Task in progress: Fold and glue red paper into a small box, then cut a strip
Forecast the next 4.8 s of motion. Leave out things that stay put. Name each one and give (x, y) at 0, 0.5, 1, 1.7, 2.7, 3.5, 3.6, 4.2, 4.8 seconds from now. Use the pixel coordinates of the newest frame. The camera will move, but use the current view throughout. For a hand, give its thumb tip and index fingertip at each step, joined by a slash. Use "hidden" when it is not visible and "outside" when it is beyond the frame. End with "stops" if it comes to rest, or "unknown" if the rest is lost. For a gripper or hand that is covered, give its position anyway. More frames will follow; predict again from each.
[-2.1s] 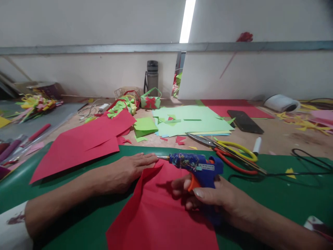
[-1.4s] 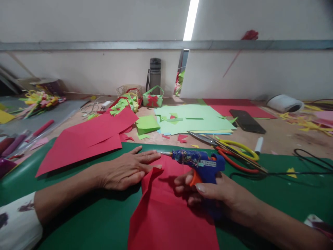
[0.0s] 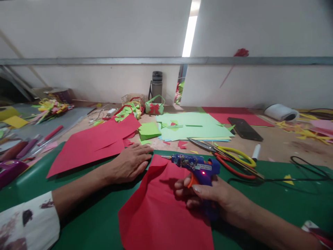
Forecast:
blue hot glue gun: (202, 170) (214, 163) (198, 162) (195, 162) (198, 165) (197, 179) (197, 180) (237, 159) (246, 166)
folded red paper sheet: (164, 208) (171, 211) (183, 205) (183, 203) (184, 202) (185, 206) (185, 208) (189, 208) (189, 210)
left hand: (148, 165)/(157, 160) (148, 175)/(163, 173) (151, 178)/(163, 176) (152, 177)/(165, 175) (154, 176)/(164, 177) (155, 178)/(164, 177) (155, 178)/(165, 178) (155, 178)/(167, 179) (153, 175)/(167, 178)
right hand: (194, 190)/(185, 183) (200, 180)/(194, 174) (189, 180)/(186, 174) (190, 180)/(189, 178) (192, 184)/(180, 169) unknown

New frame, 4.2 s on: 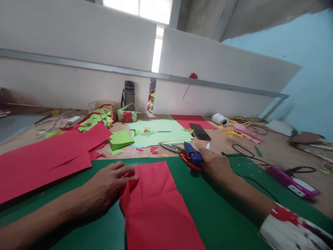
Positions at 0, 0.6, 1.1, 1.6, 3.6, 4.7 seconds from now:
blue hot glue gun: (194, 156) (198, 160) stops
folded red paper sheet: (157, 207) (157, 209) (158, 211) (160, 211) (163, 223) (142, 212)
left hand: (125, 187)/(138, 185) (123, 185)/(138, 184) (123, 182)/(139, 181) (150, 182)/(155, 182) unknown
right hand: (204, 156)/(194, 143) (204, 161)/(198, 148) (181, 193)/(183, 201) (179, 192)/(170, 189) (180, 213)/(167, 202) (156, 215)/(146, 204)

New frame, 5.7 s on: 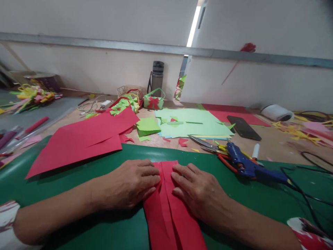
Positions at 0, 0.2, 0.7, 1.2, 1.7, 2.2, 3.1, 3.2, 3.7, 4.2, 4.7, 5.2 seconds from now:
folded red paper sheet: (169, 207) (169, 207) (169, 206) (169, 207) (170, 206) (170, 206) (172, 214) (172, 214) (172, 219) (164, 217) (158, 211) (159, 179)
left hand: (158, 187)/(161, 189) (156, 186)/(160, 187) (150, 185)/(155, 188) (149, 187)/(161, 182) (149, 187)/(165, 180) (151, 185)/(165, 180) (149, 185)/(155, 187) (148, 185)/(155, 186) (141, 163)/(146, 160) (139, 169)/(141, 168) (156, 172)/(142, 185) (149, 159)/(148, 156)
right hand: (175, 185)/(170, 178) (173, 186)/(171, 172) (169, 189)/(166, 171) (170, 185)/(165, 167) (183, 189)/(176, 171) (188, 206)/(175, 187) (170, 180)/(164, 171) (171, 181)/(164, 172) (178, 187)/(173, 182) (167, 178)/(161, 187) (172, 189)/(160, 187) (164, 194)/(158, 157)

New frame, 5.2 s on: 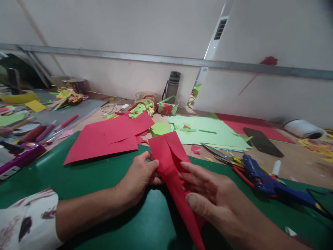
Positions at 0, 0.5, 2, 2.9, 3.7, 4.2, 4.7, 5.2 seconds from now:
folded red paper sheet: (176, 181) (182, 186) (176, 212) (172, 220) (174, 225) (173, 229) (169, 226) (174, 228)
left hand: (167, 161)/(164, 158) (171, 170)/(172, 169) (163, 179)/(167, 171) (157, 187)/(157, 197) (167, 175)/(162, 191) (180, 184)/(175, 205) (158, 181)/(158, 192) (157, 180)/(158, 185)
right hand: (184, 193)/(175, 160) (177, 200)/(174, 201) unknown

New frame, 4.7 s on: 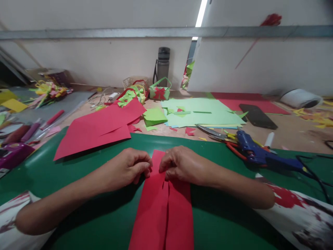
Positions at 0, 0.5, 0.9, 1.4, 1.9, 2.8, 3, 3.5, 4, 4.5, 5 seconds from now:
folded red paper sheet: (164, 203) (168, 205) (170, 204) (173, 205) (172, 206) (172, 202) (172, 201) (171, 200) (172, 204) stops
left hand: (151, 165)/(152, 175) (150, 164)/(152, 168) (149, 167)/(153, 171) (148, 177)/(165, 170) (141, 180)/(163, 188) (153, 173)/(159, 178) (153, 173)/(162, 178) (155, 165)/(158, 176) (153, 170)/(159, 172) (156, 169)/(156, 173) (155, 169)/(151, 173)
right hand: (167, 176)/(161, 176) (169, 174)/(154, 179) (165, 176)/(151, 185) (169, 169)/(163, 175) (169, 169)/(164, 172) (168, 165)/(169, 169) (168, 167)/(169, 169) (165, 170)/(169, 165) (160, 169)/(167, 164) (155, 173)/(162, 164) (168, 166)/(166, 156)

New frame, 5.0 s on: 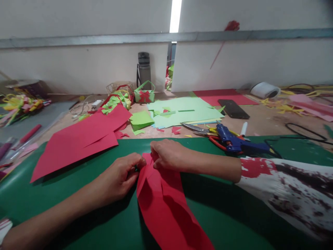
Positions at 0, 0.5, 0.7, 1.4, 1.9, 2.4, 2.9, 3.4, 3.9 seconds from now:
folded red paper sheet: (164, 204) (170, 205) (164, 212) (180, 209) (182, 202) (188, 190) (178, 185) (180, 192) (180, 194)
left hand: (144, 172)/(139, 177) (143, 170)/(145, 177) (150, 168)/(142, 181) (172, 162)/(173, 163) (171, 163)/(175, 169) (173, 163)/(172, 167) (173, 162)/(171, 166) (178, 170)/(172, 167) (177, 168)/(171, 165)
right hand: (157, 167)/(154, 158) (168, 173)/(173, 184) (183, 243)/outside (200, 177)/(211, 200) (205, 161)/(212, 187) (201, 177)/(208, 188) (188, 166)/(197, 177) (189, 170)/(202, 179) (191, 171)/(196, 179)

